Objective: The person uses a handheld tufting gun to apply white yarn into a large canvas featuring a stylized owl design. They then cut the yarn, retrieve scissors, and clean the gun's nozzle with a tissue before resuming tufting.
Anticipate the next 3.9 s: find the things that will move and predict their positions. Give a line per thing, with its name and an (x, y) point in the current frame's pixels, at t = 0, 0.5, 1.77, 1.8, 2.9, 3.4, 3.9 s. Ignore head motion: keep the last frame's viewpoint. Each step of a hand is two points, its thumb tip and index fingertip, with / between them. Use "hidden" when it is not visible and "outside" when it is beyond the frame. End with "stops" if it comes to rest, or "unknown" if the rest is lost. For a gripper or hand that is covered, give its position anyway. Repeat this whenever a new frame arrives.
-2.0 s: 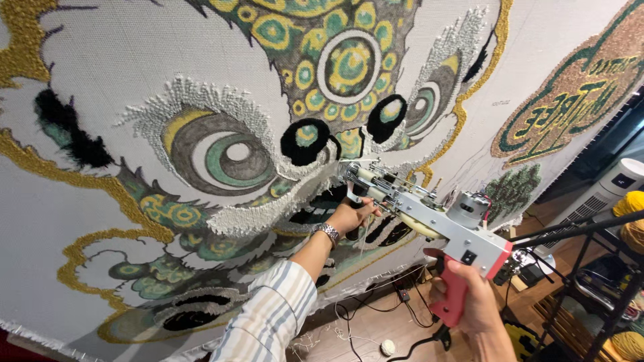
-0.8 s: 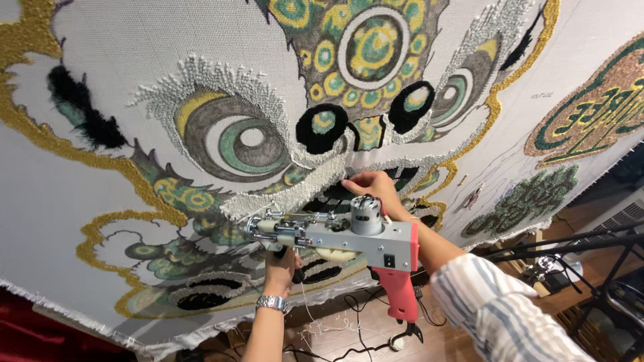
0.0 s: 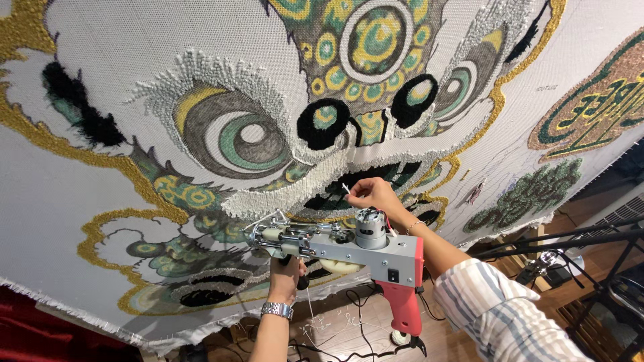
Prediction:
grey tufting gun with pink handle: (350, 253) (352, 261) (372, 236) (376, 235) (530, 261) (578, 290) (575, 290)
left hand: (297, 252)/(298, 255) (294, 259)/(296, 268) (309, 242)/(304, 244) (311, 239)/(306, 241) (464, 224)/(459, 222) (510, 247)/(494, 249) (519, 250)/(511, 247)
right hand: (349, 198)/(354, 201) (336, 186)/(342, 185) (416, 206)/(410, 199) (424, 205)/(416, 201) (591, 289)/(590, 248) (628, 315)/(615, 291) (619, 349)/(600, 320)

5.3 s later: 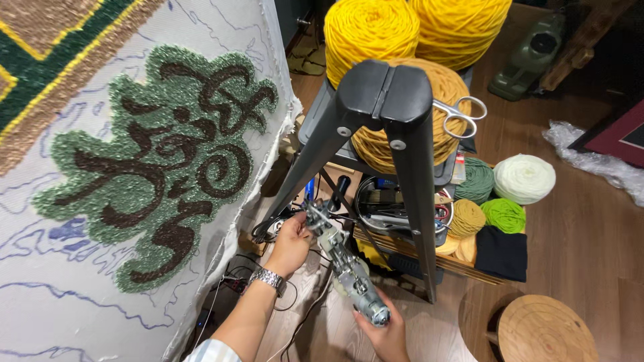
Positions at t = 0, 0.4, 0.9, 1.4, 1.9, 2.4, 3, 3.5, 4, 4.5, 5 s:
grey tufting gun with pink handle: (348, 267) (349, 267) (338, 261) (334, 254) (335, 244) (336, 242) (334, 233) (324, 225) (318, 237) stops
silver scissors: (446, 111) (446, 111) (446, 111) (446, 111) (446, 111) (446, 111) (446, 111) (446, 111) (446, 111) (446, 111) (408, 104)
white yarn strand: (316, 300) (316, 300) (297, 309) (299, 293) (306, 276) (296, 265) (288, 271) hidden hidden hidden hidden
left hand: (314, 232)/(321, 217) (318, 245)/(322, 231) (322, 252)/(325, 239) (303, 278)/(307, 270) (305, 277)/(310, 268) (300, 247)/(300, 236) (294, 252)/(292, 239) (305, 255)/(310, 247) (306, 243)/(306, 234) (350, 203)/(338, 229) (291, 164)/(304, 198)
right hand: (356, 314)/(371, 289) (351, 312)/(365, 293) (331, 303)/(347, 286) (328, 287)/(346, 274) (327, 280)/(334, 274) (333, 275)/(338, 270) (333, 265)/(341, 264) (334, 269)/(351, 250) (328, 259)/(347, 234) (463, 195)/(452, 207) (428, 126)/(440, 103)

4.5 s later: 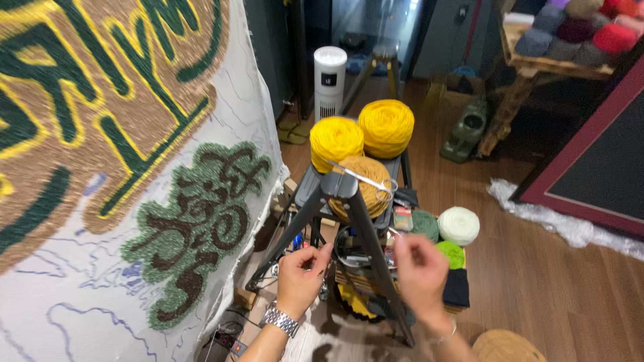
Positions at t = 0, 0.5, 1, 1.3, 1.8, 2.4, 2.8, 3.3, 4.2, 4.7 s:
silver scissors: (368, 181) (362, 184) (370, 165) (263, 359) outside outside outside outside outside hidden
left hand: (330, 248)/(323, 266) (295, 222)/(302, 242) (216, 275)/(219, 265) outside outside outside outside outside outside outside
right hand: (397, 238)/(393, 246) (378, 196)/(384, 181) (390, 178)/(388, 171) (283, 289)/(276, 287) outside outside outside outside outside unknown

